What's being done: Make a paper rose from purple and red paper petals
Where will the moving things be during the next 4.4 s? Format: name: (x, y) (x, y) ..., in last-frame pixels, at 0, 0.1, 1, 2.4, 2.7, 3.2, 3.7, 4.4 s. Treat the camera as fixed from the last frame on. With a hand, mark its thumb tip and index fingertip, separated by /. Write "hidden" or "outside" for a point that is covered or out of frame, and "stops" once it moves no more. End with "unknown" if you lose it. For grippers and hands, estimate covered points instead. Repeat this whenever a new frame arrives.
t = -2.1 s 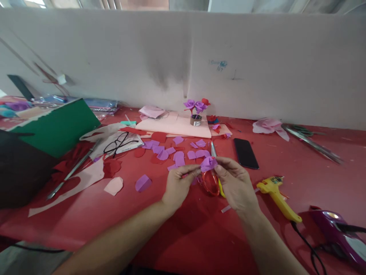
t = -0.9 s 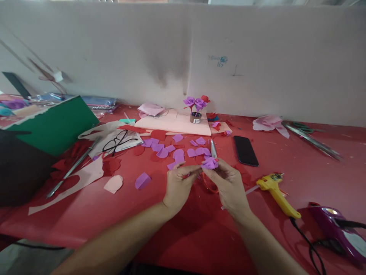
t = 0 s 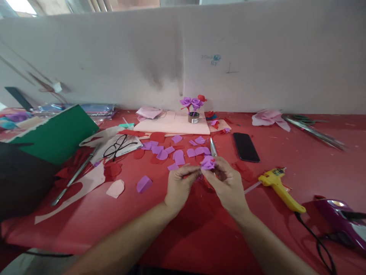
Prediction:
left hand: (202, 173)/(203, 168) (202, 173)/(204, 169) (206, 174)/(206, 170) (204, 170)/(202, 169) (198, 166)/(201, 162) (195, 167)/(198, 166) (201, 171)/(203, 160) (200, 170)/(205, 168)

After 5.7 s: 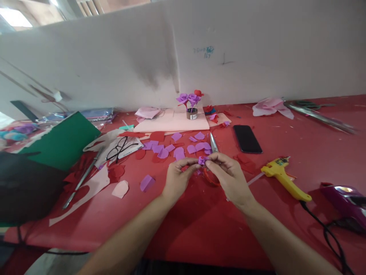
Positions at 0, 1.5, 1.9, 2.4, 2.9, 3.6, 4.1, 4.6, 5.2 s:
left hand: (201, 165)/(203, 162) (198, 163)/(201, 162) (195, 163)/(202, 164) (193, 162)/(200, 163) (192, 162)/(199, 161) (200, 163)/(203, 162) (197, 161)/(202, 164) stops
right hand: (207, 161)/(207, 167) (205, 165)/(206, 160) (206, 161)/(204, 160) (204, 164)/(205, 160) stops

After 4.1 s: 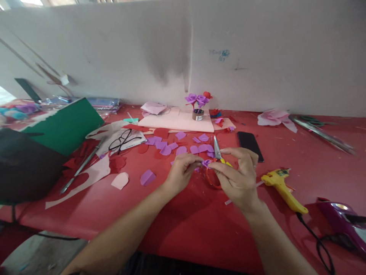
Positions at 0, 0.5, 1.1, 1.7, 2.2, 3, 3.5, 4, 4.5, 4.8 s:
purple paper rose: (206, 163) (205, 160) (203, 160) (203, 161) (204, 161) (204, 162) (204, 162) (186, 144) (190, 144) (175, 135)
left hand: (201, 162)/(206, 165) (198, 161)/(204, 163) (201, 162)/(202, 161) (197, 163)/(200, 160) (197, 163)/(200, 161) (202, 166)/(201, 163) (200, 164)/(200, 162) (187, 149)/(185, 151) (194, 152)/(192, 156) (183, 142)/(181, 149)
right hand: (218, 163)/(209, 165) (211, 167)/(211, 165) (211, 167)/(210, 164) (209, 165)/(208, 162) (213, 164)/(212, 163) (211, 165)/(210, 164) (215, 160)/(214, 162) (229, 156)/(231, 154) (196, 166)/(194, 170) (204, 163)/(203, 163)

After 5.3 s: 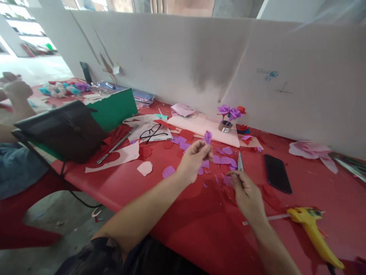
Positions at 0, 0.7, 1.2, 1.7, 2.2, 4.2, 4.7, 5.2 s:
purple paper rose: (208, 137) (176, 141) (169, 135) (192, 146) (203, 158) (198, 170) stops
yellow hot glue gun: (312, 231) (312, 231) (312, 231) (312, 231) (312, 231) (228, 210) (216, 205) (219, 205)
red paper petal: hidden hidden (179, 147) (213, 156) (226, 173) (193, 194) stops
left hand: (211, 142)/(206, 149) (178, 153)/(175, 150) (179, 148)/(179, 142) (211, 160)/(208, 161) (223, 170)/(226, 163) (195, 190)/(196, 188) stops
right hand: (232, 174)/(227, 175) (231, 175)/(231, 168) (227, 176)/(223, 171) (234, 174)/(229, 168) (233, 176)/(236, 166) (218, 218)/(226, 240) (208, 210)/(220, 239) (211, 211)/(218, 235)

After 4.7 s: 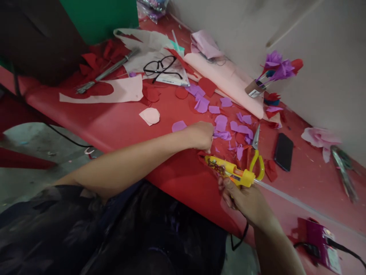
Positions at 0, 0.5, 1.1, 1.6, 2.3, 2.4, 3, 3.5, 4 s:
purple paper rose: (218, 134) (218, 135) (218, 134) (218, 134) (219, 124) (219, 120) (217, 120) (221, 132) (226, 124)
yellow hot glue gun: (230, 172) (232, 172) (237, 178) (247, 180) (262, 184) (265, 189) (234, 184) (244, 191) (247, 192)
red paper petal: (202, 157) (203, 156) (204, 156) (203, 157) (213, 148) hidden hidden hidden hidden
left hand: (207, 153)/(208, 151) (206, 153)/(208, 152) (205, 152)/(207, 152) (206, 153)/(207, 152) (215, 143)/(214, 142) (221, 138)/(219, 138) (225, 137)/(220, 137) (208, 144)/(212, 143) (244, 157)/(238, 155)
right hand: (221, 175)/(224, 198) (222, 176)/(221, 194) (227, 181)/(228, 201) unknown

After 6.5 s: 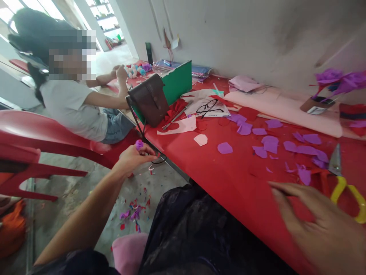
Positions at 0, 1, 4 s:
purple paper rose: (139, 145) (145, 151) (282, 153)
left hand: (158, 158)/(155, 157) (155, 153)/(152, 156) (262, 173)/(264, 173)
right hand: (277, 196)/(274, 189) (242, 208)/(235, 203) (306, 215)/(312, 234)

